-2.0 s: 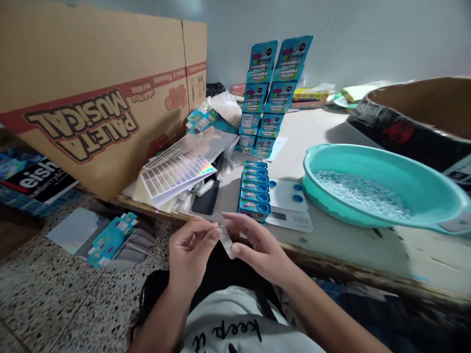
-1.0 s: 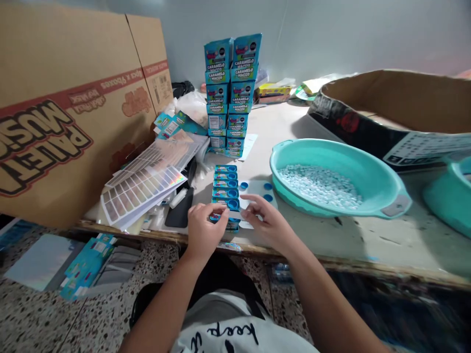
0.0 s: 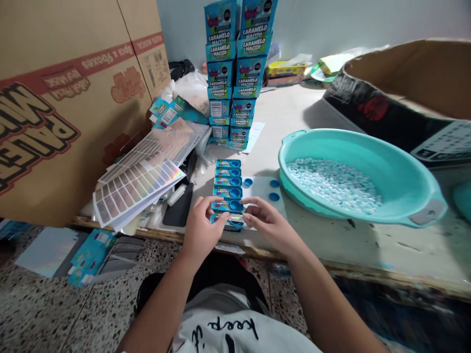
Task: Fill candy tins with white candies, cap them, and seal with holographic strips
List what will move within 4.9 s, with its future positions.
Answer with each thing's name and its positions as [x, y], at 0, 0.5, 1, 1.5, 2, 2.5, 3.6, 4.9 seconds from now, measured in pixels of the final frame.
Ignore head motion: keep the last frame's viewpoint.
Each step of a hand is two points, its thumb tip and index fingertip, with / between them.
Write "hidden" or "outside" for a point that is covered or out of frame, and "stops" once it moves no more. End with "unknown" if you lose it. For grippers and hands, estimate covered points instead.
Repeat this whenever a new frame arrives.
holographic sticker sheet: [137, 190] [137, 190] [137, 190] [153, 183] [197, 153] [236, 143] stops
left hand: [224, 213]/[224, 202] [227, 215]/[223, 198] [156, 196]/[153, 177] [152, 189]/[145, 167] [191, 130]/[194, 136] [221, 142]/[227, 147] [221, 148]/[227, 136] [223, 149]/[230, 136]
right hand: [242, 212]/[240, 204] [241, 215]/[242, 204] [224, 158]/[211, 156] [271, 178]/[259, 179] [244, 144]/[245, 123] [258, 145]/[261, 145] [253, 145]/[253, 153] [251, 146]/[249, 152]

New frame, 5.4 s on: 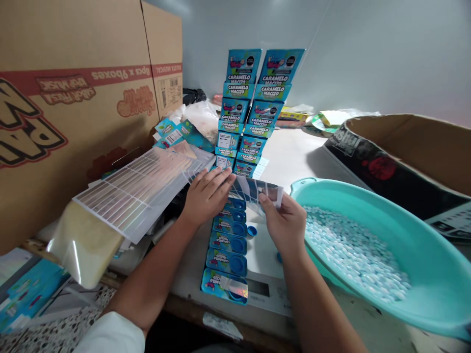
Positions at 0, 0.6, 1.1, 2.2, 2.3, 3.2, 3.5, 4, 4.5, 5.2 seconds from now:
holographic sticker sheet: [241, 187] [242, 192] [250, 197] [259, 212] [257, 213] [257, 214] [259, 214] [258, 213] [261, 210] [261, 198]
left hand: [227, 189]/[236, 178] [229, 187]/[236, 181] [227, 181]/[233, 173] [243, 201]/[248, 184] [243, 198]/[247, 184] [246, 197]/[248, 184] [245, 197]/[246, 186] [244, 198]/[245, 193] [251, 215]/[254, 218] [248, 205]/[236, 207]
right hand: [260, 193]/[256, 197] [260, 195]/[258, 201] [275, 193]/[275, 215] [271, 195]/[277, 221] [265, 199]/[275, 224] [269, 199]/[276, 223] [267, 199]/[274, 223] [266, 199]/[271, 220] [274, 195]/[282, 221] [297, 199]/[292, 185]

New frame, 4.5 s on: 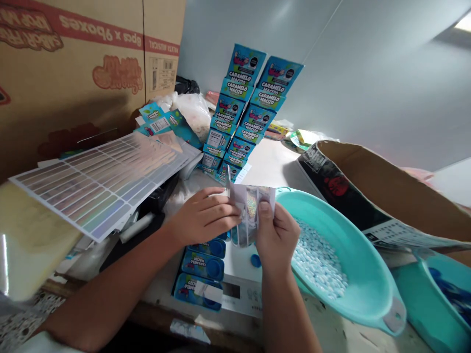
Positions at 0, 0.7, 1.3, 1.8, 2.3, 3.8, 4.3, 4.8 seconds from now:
holographic sticker sheet: [245, 213] [246, 201] [248, 225] [248, 225] [248, 225] [254, 213] [248, 210] [248, 210]
holographic sticker strip: hidden [243, 223] [229, 270] [218, 267] [214, 265] stops
left hand: [236, 218]/[239, 221] [237, 209]/[224, 209] [223, 258]/[207, 254] [207, 255]/[202, 254] [202, 257]/[204, 258] [248, 213]/[258, 194] [239, 206]/[249, 198] [240, 207]/[248, 201]
right hand: [262, 200]/[264, 225] [282, 206]/[279, 192] [238, 278]/[230, 287] [229, 265]/[226, 255] [219, 262]/[234, 267] [259, 215]/[248, 203] [250, 220]/[242, 205] [252, 219]/[244, 206]

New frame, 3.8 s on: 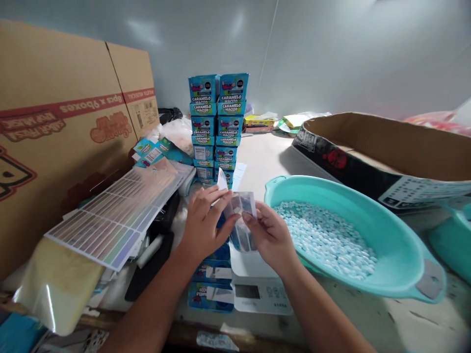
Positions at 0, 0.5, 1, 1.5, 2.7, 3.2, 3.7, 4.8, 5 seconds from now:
holographic sticker sheet: [238, 211] [233, 210] [234, 210] [232, 213] [238, 220] stops
left hand: [234, 212]/[235, 193] [225, 208]/[229, 198] [227, 208]/[229, 202] [229, 207]/[228, 205] [232, 213]/[234, 206] stops
right hand: [242, 211]/[234, 203] [239, 218]/[229, 207] [241, 217]/[231, 207] [241, 213]/[232, 211] [244, 212]/[243, 226] stops

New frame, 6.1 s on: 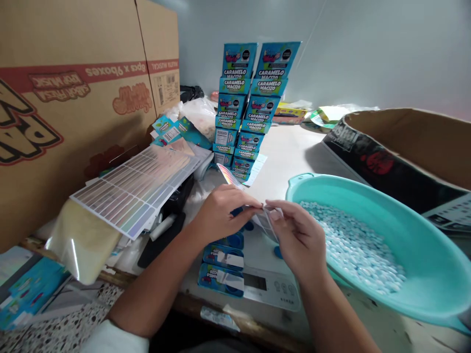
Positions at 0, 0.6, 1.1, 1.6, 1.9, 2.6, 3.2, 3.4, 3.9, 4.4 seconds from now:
holographic sticker sheet: [259, 216] [272, 224] [268, 222] [254, 203] [254, 201] [263, 205] [300, 232] [301, 238] [314, 233] [314, 233]
holographic sticker strip: hidden hidden hidden hidden hidden [277, 227] [237, 241] [238, 245] [251, 251] [241, 243]
left hand: [261, 207]/[260, 210] [268, 217]/[263, 214] [267, 217]/[267, 215] [264, 216]/[267, 216] [264, 216]/[266, 219] [267, 229]/[264, 234] [225, 231]/[216, 224] [230, 234]/[222, 226] [240, 236]/[228, 229] [227, 230]/[222, 226]
right hand: [269, 209]/[261, 205] [268, 206]/[275, 195] [272, 212]/[284, 209] [273, 210]/[284, 212] [274, 207]/[284, 212] [304, 197]/[302, 201] [373, 254]/[369, 233] [384, 255]/[380, 234] [260, 241]/[252, 239] [248, 237]/[258, 234]

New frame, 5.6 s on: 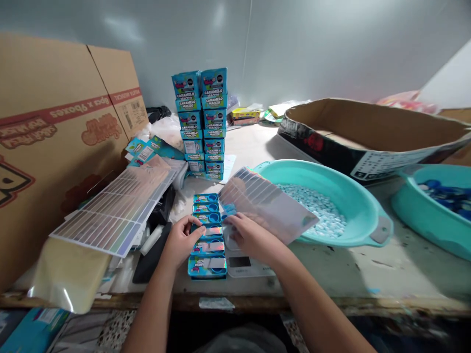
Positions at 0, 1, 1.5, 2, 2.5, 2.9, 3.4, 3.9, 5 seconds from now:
holographic sticker sheet: [266, 204] [236, 197] [235, 196] [245, 194] [310, 198] [316, 211] stops
holographic sticker strip: hidden hidden hidden [236, 200] [211, 208] [215, 206] [219, 207] [218, 214] [213, 218]
left hand: [205, 226]/[199, 227] [230, 189]/[236, 181] [229, 192]/[230, 190] [230, 199]/[228, 204] [210, 207]/[209, 206] [213, 203]/[207, 200] [214, 203]/[209, 199] [209, 211]/[209, 211] [204, 212]/[202, 217]
right hand: [228, 231]/[224, 229] [242, 188]/[236, 191] [242, 187]/[238, 190] [259, 175]/[258, 176] [355, 189]/[358, 194] [277, 198]/[271, 195] [224, 204]/[226, 205] [223, 209]/[228, 211] [226, 220]/[220, 217]

